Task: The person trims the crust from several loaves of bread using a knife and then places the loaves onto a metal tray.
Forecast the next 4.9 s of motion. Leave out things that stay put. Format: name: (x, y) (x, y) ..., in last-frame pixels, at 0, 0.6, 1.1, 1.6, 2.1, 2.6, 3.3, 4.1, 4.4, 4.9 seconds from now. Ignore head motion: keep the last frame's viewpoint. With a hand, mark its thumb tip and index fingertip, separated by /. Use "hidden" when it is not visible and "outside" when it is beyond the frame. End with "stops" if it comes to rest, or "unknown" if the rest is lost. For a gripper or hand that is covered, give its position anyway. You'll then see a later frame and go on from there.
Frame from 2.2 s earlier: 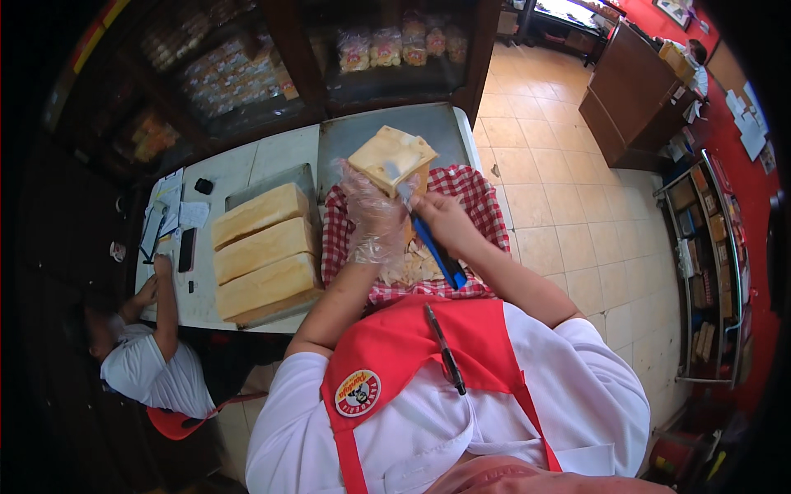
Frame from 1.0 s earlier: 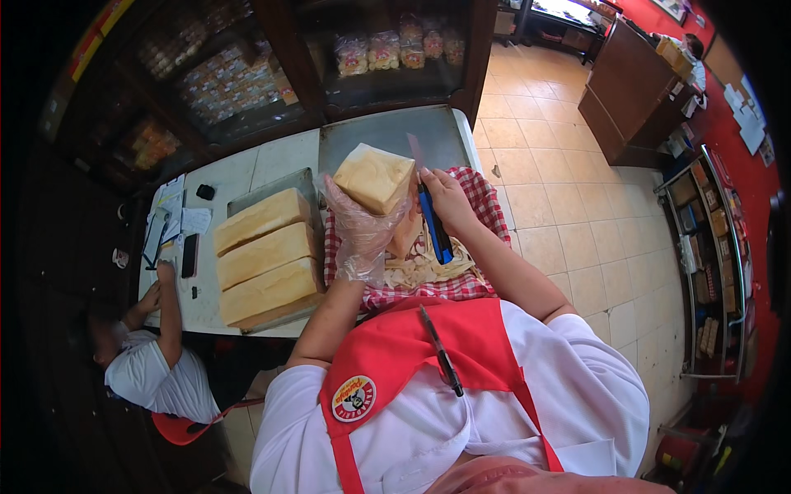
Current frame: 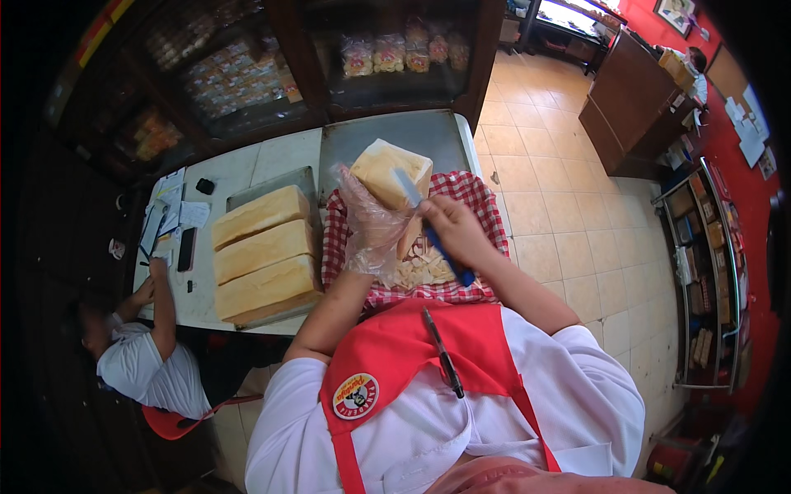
blue-handled knife: (435, 232) (478, 216) (487, 228) (496, 212) (466, 208) (472, 201) (472, 221) (457, 227) (459, 213) (463, 231)
rectangular bread loaf: (393, 188) (406, 199) (395, 192) (399, 197) (413, 216) (412, 214) (403, 202) (408, 224) (388, 182) (408, 199)
left hand: (415, 200)/(343, 169) (430, 215)/(362, 181) (396, 194)/(354, 149) (393, 197)/(380, 167) (406, 231)/(381, 186) (431, 242)/(392, 194) (420, 220)/(370, 177) (386, 216)/(391, 199) (412, 214)/(340, 171) (429, 232)/(359, 181)
right hand: (422, 205)/(420, 216) (455, 193)/(460, 201) (465, 209)/(463, 222) (477, 192)/(483, 193) (460, 198)/(459, 197) (462, 200)/(462, 201) (459, 212)/(460, 216) (444, 182)/(432, 192) (460, 175)/(445, 189) (459, 199)/(453, 209)

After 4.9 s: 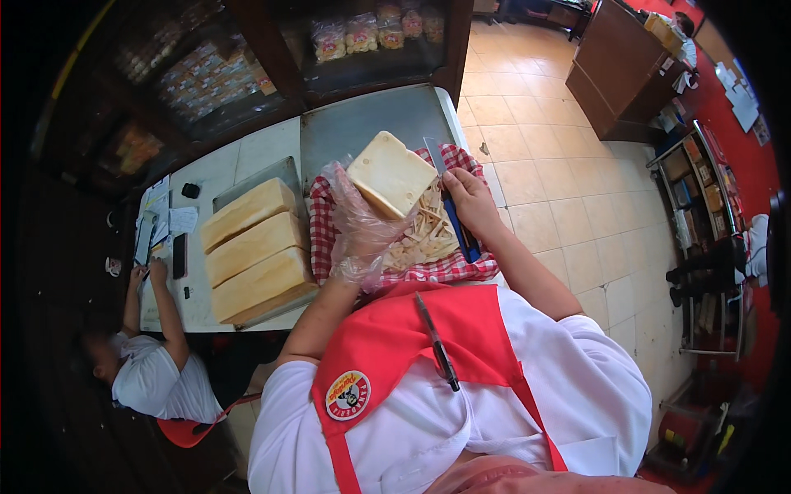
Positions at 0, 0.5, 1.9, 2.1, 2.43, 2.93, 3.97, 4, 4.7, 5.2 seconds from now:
blue-handled knife: (452, 207) (441, 210) (462, 209) (459, 196) (454, 213) (444, 225) (460, 185) (458, 185) (477, 165) (473, 171)
rectangular bread loaf: (392, 180) (380, 166) (396, 171) (394, 171) (394, 172) (388, 166) (388, 188) (386, 189) (376, 183) (371, 182)
left hand: (416, 212)/(338, 167) (411, 190)/(328, 154) (411, 179)/(333, 143) (399, 179)/(352, 127) (403, 181)/(339, 146) (415, 181)/(338, 156) (394, 211)/(340, 152) (393, 212)/(340, 152) (380, 199)/(332, 151) (382, 197)/(324, 156)
right hand: (445, 175)/(440, 186) (432, 180)/(427, 191) (447, 177)/(444, 190) (444, 163)/(438, 175) (445, 169)/(433, 176) (430, 178)/(421, 186) (447, 173)/(451, 181) (446, 173)/(450, 181) (447, 163)/(453, 161) (451, 166)/(455, 163)

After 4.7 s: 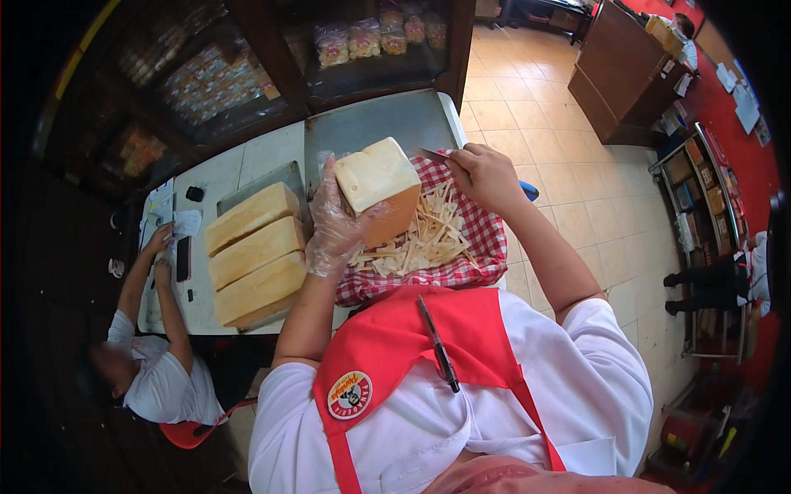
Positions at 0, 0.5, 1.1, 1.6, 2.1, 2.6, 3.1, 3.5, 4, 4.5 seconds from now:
blue-handled knife: (480, 173) (475, 178) (450, 198) (458, 205) (429, 221) (437, 222) (447, 227) (467, 224) (458, 226) (478, 209)
rectangular bread loaf: (379, 190) (374, 190) (393, 196) (373, 183) (371, 179) (386, 173) (390, 170) (400, 171) (406, 171) (398, 180)
left hand: (383, 206)/(335, 158) (385, 204)/(327, 162) (399, 221)/(385, 145) (390, 184)/(318, 144) (399, 194)/(318, 166) (415, 192)/(336, 159) (420, 188)/(344, 154) (427, 191)/(357, 155) (428, 193)/(364, 155) (425, 203)/(355, 164)
right hand: (449, 170)/(455, 168) (453, 173)/(457, 170) (454, 154)/(441, 163) (451, 158)/(438, 171) (415, 180)/(409, 191) (424, 178)/(415, 188) (429, 184)/(420, 195) (444, 186)/(441, 194) (437, 193)/(433, 204) (454, 176)/(453, 181)

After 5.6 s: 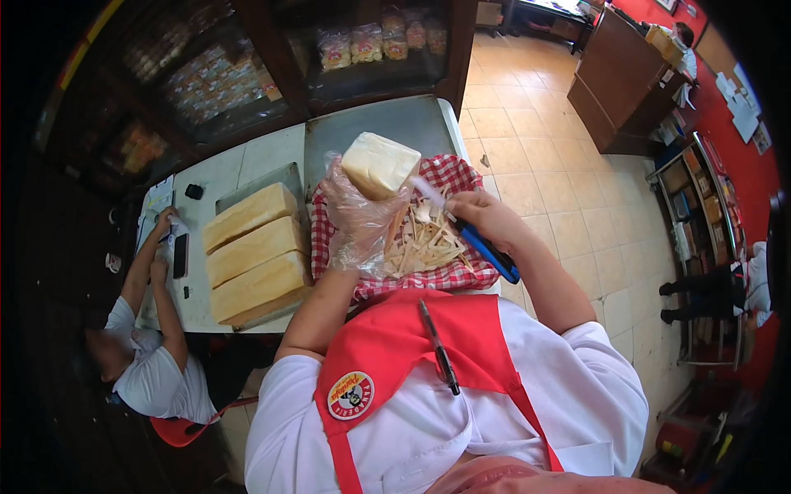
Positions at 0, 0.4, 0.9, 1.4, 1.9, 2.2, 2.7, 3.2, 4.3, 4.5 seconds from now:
blue-handled knife: (470, 232) (464, 212) (469, 178) (478, 185) (487, 187) (494, 195) (468, 213) (425, 250) (421, 207) (422, 200)
rectangular bread loaf: (381, 175) (388, 200) (391, 200) (394, 203) (396, 206) (397, 209) (377, 197) (324, 244) (327, 229) (332, 228)
left hand: (409, 193)/(341, 157) (372, 158)/(365, 152) (372, 149)/(377, 146) (371, 155)/(373, 153) (382, 157)/(380, 153) (388, 161)/(381, 155) (394, 200)/(350, 168) (254, 280)/(265, 242) (282, 234)/(310, 211) (284, 235)/(312, 211)
right hand: (447, 204)/(446, 218) (450, 184)/(446, 192) (440, 175)/(446, 170) (446, 183)/(454, 179) (455, 187)/(461, 185) (460, 201)/(464, 199) (458, 178)/(455, 193) (410, 218)/(403, 229) (426, 168)/(414, 173) (427, 159)/(416, 165)

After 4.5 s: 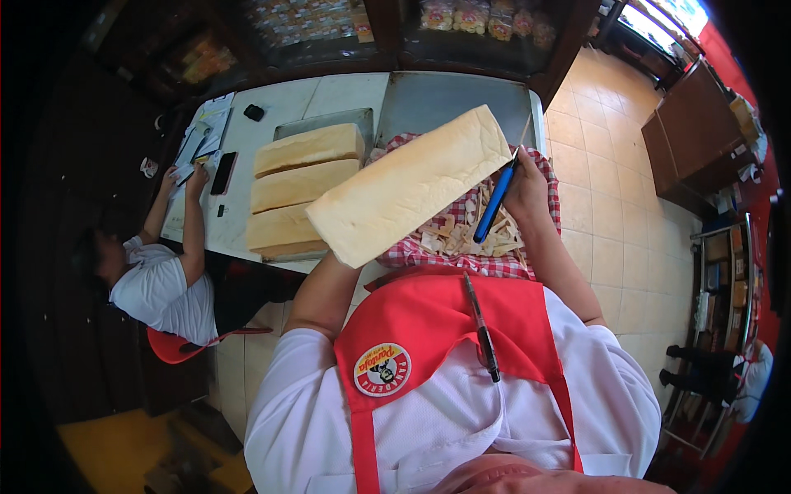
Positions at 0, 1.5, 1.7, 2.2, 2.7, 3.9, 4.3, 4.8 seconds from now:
blue-handled knife: (502, 185) (450, 120) (390, 104) (394, 133) (398, 138) (486, 217) stops
rectangular bread loaf: (410, 185) (333, 79) (300, 80) (325, 121) (317, 124) (314, 122) (313, 130) (311, 168)
rectangular bread loaf: (308, 148) (308, 148) (308, 148) (308, 148) (308, 148) (308, 148) (308, 163) (297, 208)
rectangular bread loaf: (297, 185) (297, 185) (297, 185) (297, 185) (297, 185) (297, 185) (300, 207) (279, 257)
rectangular bread loaf: (284, 231) (284, 231) (284, 231) (284, 231) (284, 231) (284, 231) (286, 266) (253, 312)
metal baking tray: (311, 183) (311, 183) (311, 183) (311, 183) (311, 183) (311, 183) (315, 208) (301, 249)
left hand: (352, 178)/(388, 162) (256, 100)/(258, 90) (244, 100)/(246, 93) (269, 122)/(289, 129) (269, 135)/(275, 137) (318, 256)/(298, 268) (306, 264)/(293, 272) (279, 301)/(277, 293)
right hand: (520, 146)/(507, 149) (463, 84)/(452, 88) (409, 68)/(397, 75) (397, 107)/(391, 113) (401, 110)/(396, 116) (460, 260)/(458, 251) (466, 292)/(463, 283) (416, 309)/(414, 302)

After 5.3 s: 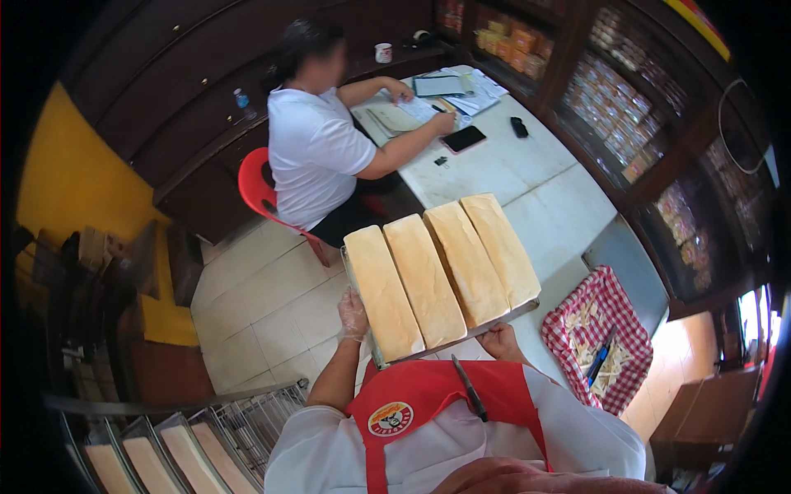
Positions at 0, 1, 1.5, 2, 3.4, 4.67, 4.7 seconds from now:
rectangular bread loaf: (502, 248) (321, 351) (243, 407) (210, 372) (178, 360) (344, 484) outside
rectangular bread loaf: (467, 263) (324, 410) (263, 453) (230, 415) (194, 394) outside outside
rectangular bread loaf: (424, 279) (330, 463) (279, 490) (252, 454) (214, 425) outside outside
rectangular bread loaf: (382, 293) outside outside (271, 482) (234, 452) outside outside
metal baking tray: (442, 282) (333, 411) (281, 444) (254, 415) (217, 400) outside outside
left hand: (354, 292)/(358, 292) (305, 475)/(307, 468) (279, 493)/(281, 486) (278, 470)/(279, 467) outside outside outside
right hand: (490, 326)/(480, 310) (408, 357)/(380, 348) (338, 363)/(312, 357) (304, 350)/(289, 353) (209, 360)/(210, 365) (415, 427)/(384, 424) (413, 434)/(383, 431)

